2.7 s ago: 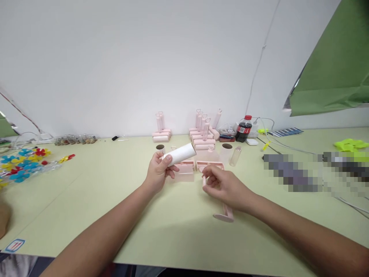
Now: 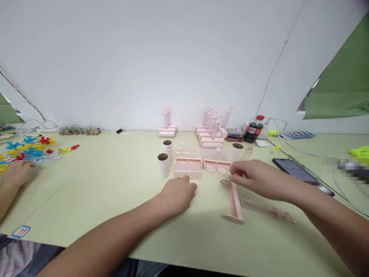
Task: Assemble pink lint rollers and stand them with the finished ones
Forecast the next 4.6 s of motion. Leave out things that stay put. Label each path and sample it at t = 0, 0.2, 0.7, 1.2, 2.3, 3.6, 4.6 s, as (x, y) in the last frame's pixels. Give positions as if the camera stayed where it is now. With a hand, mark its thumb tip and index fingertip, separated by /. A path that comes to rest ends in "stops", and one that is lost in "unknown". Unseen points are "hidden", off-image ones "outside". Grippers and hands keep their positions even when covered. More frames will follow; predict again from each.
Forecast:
pink roller frame: (235, 201) (234, 200) (208, 190) (206, 187) (191, 164) (195, 186) (188, 182)
clear pink roller handle: (262, 208) (247, 203) (222, 186) (220, 186) (191, 221) (178, 223) (190, 190)
left hand: (194, 192)/(191, 197) (196, 191)/(192, 197) (212, 180)/(209, 187) (213, 179)/(210, 181) (185, 166)/(183, 169) (190, 180)/(182, 187) (208, 197)/(190, 195)
right hand: (229, 178)/(240, 184) (250, 208)/(255, 207) (215, 192)/(213, 188) (214, 189)/(215, 187) (200, 226)/(196, 218) (181, 231)/(180, 218) (196, 202)/(192, 196)

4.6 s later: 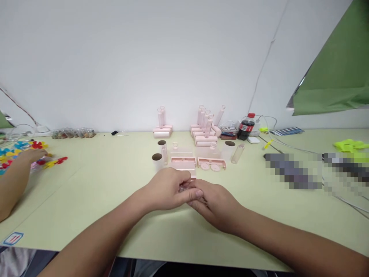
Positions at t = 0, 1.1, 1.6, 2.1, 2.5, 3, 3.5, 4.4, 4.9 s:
clear pink roller handle: (183, 188) (149, 165) (156, 170) stops
small clear handle loop cap: hidden (197, 162) (174, 160) stops
left hand: (201, 194)/(184, 193) (156, 165)/(146, 166) (161, 172)/(152, 170) (156, 180)/(146, 179) (173, 201)/(173, 198) (174, 198)/(169, 196) (174, 193)/(170, 192) (169, 151)/(163, 157) (160, 119)/(162, 105)
right hand: (190, 200)/(187, 194) (197, 163)/(202, 170) (179, 163)/(177, 163) (175, 163)/(171, 159) (196, 193)/(200, 199) (195, 197)/(199, 201) (194, 198)/(191, 198) (206, 176)/(202, 172) (201, 183)/(196, 180)

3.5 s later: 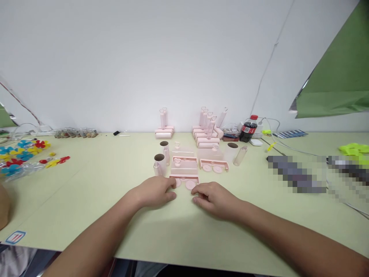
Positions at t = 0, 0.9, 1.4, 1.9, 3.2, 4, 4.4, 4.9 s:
translucent pink roller cover: hidden hidden hidden hidden (235, 155) (215, 172) stops
white adhesive roll: hidden hidden hidden hidden (232, 156) (199, 125) (203, 128) (217, 142)
pink roller frame: hidden hidden hidden hidden (221, 157) (192, 134) (196, 136) (209, 148)
clear pink roller handle: hidden hidden hidden hidden (195, 168) (177, 151) (181, 152) (188, 160)
left hand: (175, 195)/(172, 194) (171, 152)/(166, 158) (162, 120)/(164, 107) (162, 119)/(164, 108) (190, 176)/(189, 166) (175, 158)/(175, 154) (177, 160)/(177, 156) (186, 166)/(185, 163)
right hand: (195, 199)/(192, 200) (208, 177)/(204, 173) (202, 185)/(197, 181) (202, 184)/(197, 181) (238, 162)/(230, 147) (225, 181)/(214, 169) (221, 176)/(211, 165) (226, 168)/(219, 151)

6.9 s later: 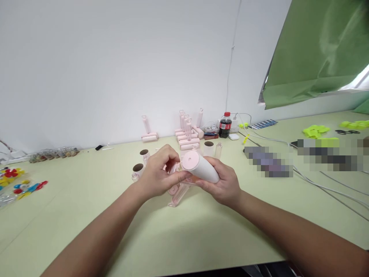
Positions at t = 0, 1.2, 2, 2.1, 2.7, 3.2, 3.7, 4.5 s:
white adhesive roll: (201, 167) (192, 166) (187, 177) (188, 178) (185, 172) (185, 174) (183, 170) (196, 169)
pink roller frame: (186, 178) (186, 207) stops
clear pink roller handle: (179, 195) hidden (164, 208) stops
round pink end cap: (190, 160) (173, 165) (167, 176) (168, 178) (164, 171) (162, 171) (160, 169) (176, 181)
round pink end cap: hidden (211, 166) (206, 171) (206, 172) (203, 175) (202, 179) (202, 175) (200, 189)
left hand: (189, 173)/(178, 167) (189, 194)/(182, 193) (178, 182)/(168, 172) (179, 184)/(167, 174) (174, 174)/(160, 168) (174, 175)/(159, 167) (173, 171)/(156, 168) (188, 185)/(176, 173)
right hand: (195, 181)/(197, 161) (198, 172)/(195, 161) (202, 171)/(189, 168) (203, 174)/(190, 170) (198, 170)/(186, 165) (199, 173)/(192, 170) (204, 178)/(188, 163) (191, 178)/(180, 178)

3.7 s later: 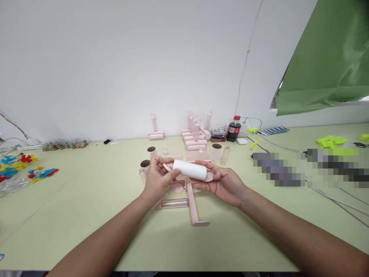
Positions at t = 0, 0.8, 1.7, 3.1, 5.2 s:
white adhesive roll: (190, 169) (203, 170) (183, 178) (185, 180) (224, 167)
pink roller frame: (193, 203) (193, 203) (193, 203) (193, 203) (188, 175)
clear pink roller handle: (174, 203) (174, 203) (174, 203) (174, 203) (176, 183)
round pink end cap: (167, 167) (183, 179) hidden hidden hidden
round pink end cap: (208, 176) (206, 190) (204, 190) (204, 191) hidden
left hand: (181, 169)/(163, 165) (196, 184)/(183, 171) (185, 180)/(187, 174) (189, 181)/(189, 177) (186, 186)/(179, 181)
right hand: (210, 179)/(195, 163) (198, 178)/(187, 177) (219, 198)/(211, 194) (214, 192)/(213, 201) (201, 183)/(199, 190)

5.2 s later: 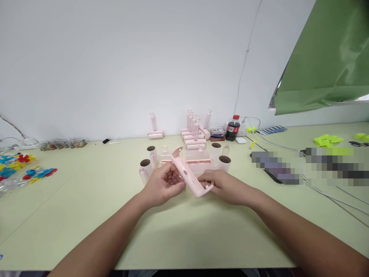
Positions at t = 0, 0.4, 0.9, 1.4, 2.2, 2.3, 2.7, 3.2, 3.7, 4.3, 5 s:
pink roller frame: (188, 174) (203, 197) (208, 187) (207, 178) (209, 178) (209, 178) (209, 178) (206, 181) (209, 186) (207, 185) (208, 189)
clear pink roller handle: (176, 182) (184, 195) (185, 185) (188, 192) (191, 192) (191, 188) (191, 188) (193, 191) (194, 195) stops
left hand: (186, 185)/(179, 180) (196, 204)/(198, 194) (194, 188)/(192, 182) (195, 202)/(191, 196) (198, 197)/(194, 194) (197, 195)/(193, 192) (195, 194)/(191, 192) (194, 196)/(192, 193) (193, 199)/(193, 198) stops
right hand: (200, 182)/(198, 189) (199, 194)/(198, 202) (205, 187)/(215, 199) (222, 188)/(219, 184) (263, 164)/(269, 155) (251, 177)/(252, 170) (206, 219)/(199, 192) (206, 245)/(196, 206) (199, 258)/(192, 208) (199, 257)/(192, 211) (194, 256)/(189, 208)

